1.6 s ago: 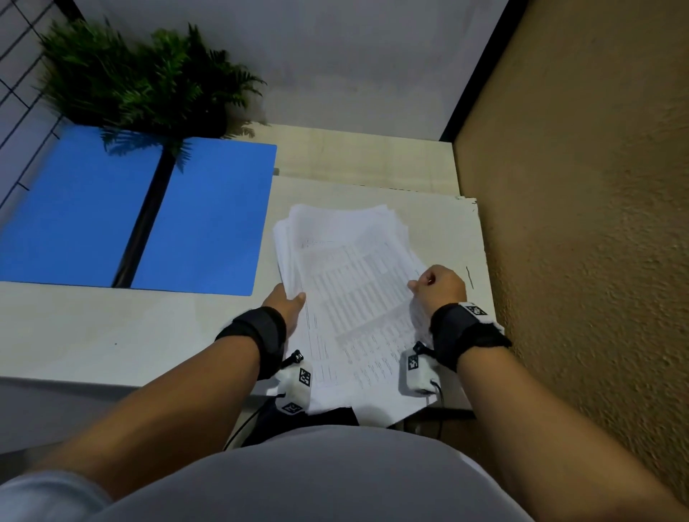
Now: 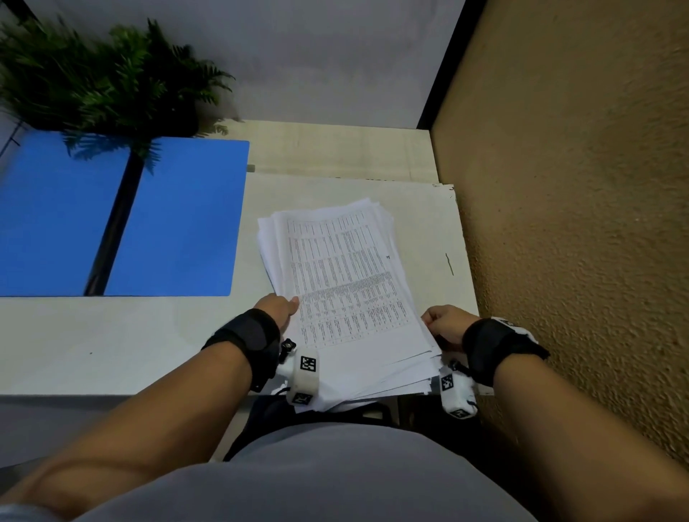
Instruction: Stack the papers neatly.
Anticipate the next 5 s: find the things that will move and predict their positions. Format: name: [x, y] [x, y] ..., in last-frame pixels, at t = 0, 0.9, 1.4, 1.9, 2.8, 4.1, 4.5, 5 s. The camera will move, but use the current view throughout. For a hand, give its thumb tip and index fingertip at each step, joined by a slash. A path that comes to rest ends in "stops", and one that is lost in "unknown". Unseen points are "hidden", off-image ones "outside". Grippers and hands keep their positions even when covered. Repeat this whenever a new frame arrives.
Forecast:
stack of printed white papers: [344, 299] [346, 191] [343, 214] [345, 209] [333, 184] [334, 183] [333, 195] [348, 173]
left hand: [299, 302]/[289, 307] [312, 238]/[298, 215] [306, 216]/[291, 176] [307, 198]/[282, 147] [265, 85]/[267, 97] [300, 114]/[273, 58] [311, 159]/[298, 144] [305, 106]/[290, 82]
right hand: [430, 336]/[425, 332] [393, 248]/[395, 225] [385, 218]/[408, 184] [391, 201]/[474, 141] [387, 149]/[409, 106] [428, 110]/[422, 113] [361, 156]/[419, 100] [389, 191]/[412, 165]

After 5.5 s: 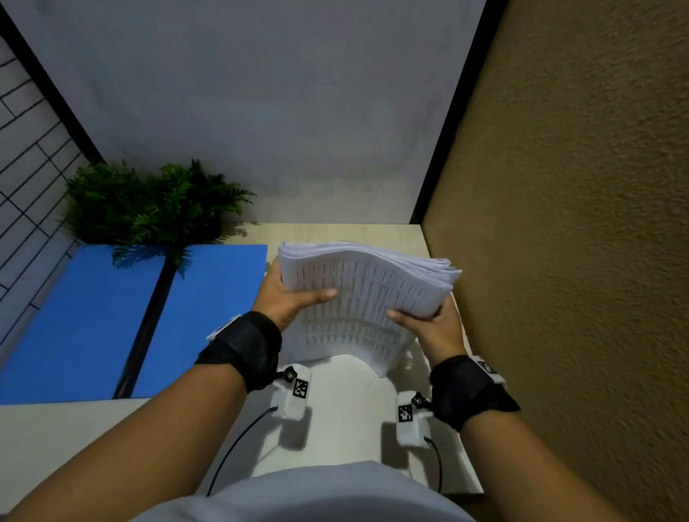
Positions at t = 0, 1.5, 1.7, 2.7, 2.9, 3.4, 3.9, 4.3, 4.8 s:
left hand: [339, 292]/[316, 262] [330, 275]/[302, 250] [308, 246]/[298, 243] [337, 293]/[325, 267] [338, 305]/[326, 279] [339, 319]/[329, 287] [332, 323]/[329, 296] [333, 299]/[319, 271] [333, 308]/[318, 282]
right hand: [387, 317]/[411, 285] [386, 279]/[411, 241] [394, 279]/[402, 259] [396, 298]/[412, 274] [402, 293]/[439, 268] [400, 295]/[452, 259] [411, 309]/[417, 278] [386, 307]/[404, 281] [383, 332]/[399, 302]

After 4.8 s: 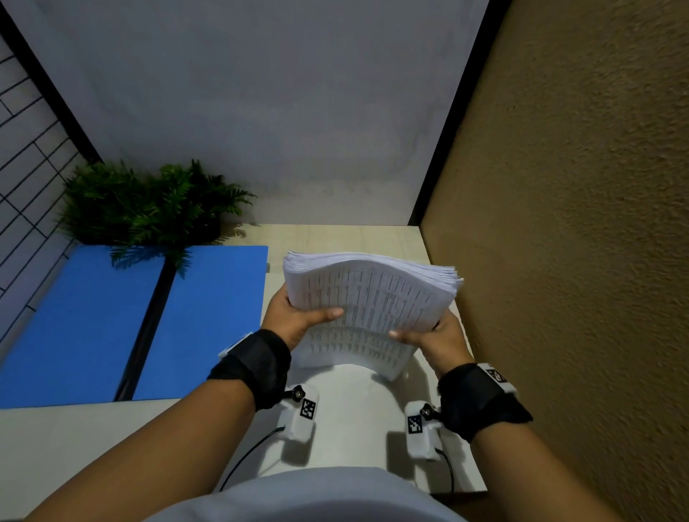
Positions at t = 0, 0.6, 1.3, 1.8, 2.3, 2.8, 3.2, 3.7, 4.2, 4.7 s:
stack of printed white papers: [364, 311] [366, 304] [366, 297] [369, 353] [372, 355] [372, 354] [377, 349] [377, 346] [373, 338] [371, 344]
left hand: [340, 309]/[324, 283] [337, 269]/[289, 204] [299, 290]/[290, 285] [312, 353]/[297, 330] [297, 329]/[288, 310] [296, 327]/[292, 314] [320, 367]/[305, 323] [306, 368]/[291, 335] [318, 340]/[306, 316] [312, 340]/[302, 322]
right hand: [389, 332]/[404, 302] [396, 309]/[403, 297] [428, 313]/[435, 296] [437, 358]/[448, 335] [446, 357]/[448, 335] [446, 357]/[459, 346] [442, 358]/[465, 330] [451, 362]/[452, 340] [433, 362]/[444, 336] [447, 338]/[451, 316]

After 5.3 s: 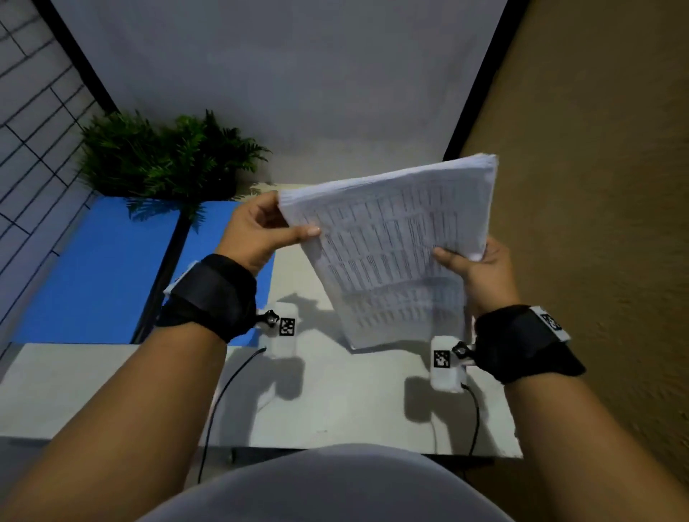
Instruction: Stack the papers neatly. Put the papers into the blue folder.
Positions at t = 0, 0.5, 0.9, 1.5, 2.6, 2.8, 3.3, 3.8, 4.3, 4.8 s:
stack of printed white papers: [393, 253] [385, 271] [385, 269] [386, 262] [284, 258] [274, 258] [250, 300] [251, 302] hidden hidden
blue folder with black spine: [167, 269] [167, 269] [167, 269] [167, 269] [156, 271] [159, 274] [182, 318] [177, 318] [232, 303] [186, 312]
left hand: [321, 237]/[309, 209] [360, 260]/[348, 231] [357, 262]/[349, 232] [359, 268]/[348, 243] [163, 306]/[142, 306] [154, 320]/[143, 325] [167, 357]/[149, 374] [58, 347]/[49, 343] [195, 333]/[194, 316] [146, 326]/[142, 320]
right hand: [431, 252]/[439, 235] [419, 257]/[441, 234] [423, 251]/[461, 220] [414, 269]/[431, 250] [321, 306]/[325, 294] [309, 306]/[313, 296] [282, 331]/[289, 324] [277, 338]/[294, 331] [295, 296]/[291, 312] [233, 313]/[240, 320]

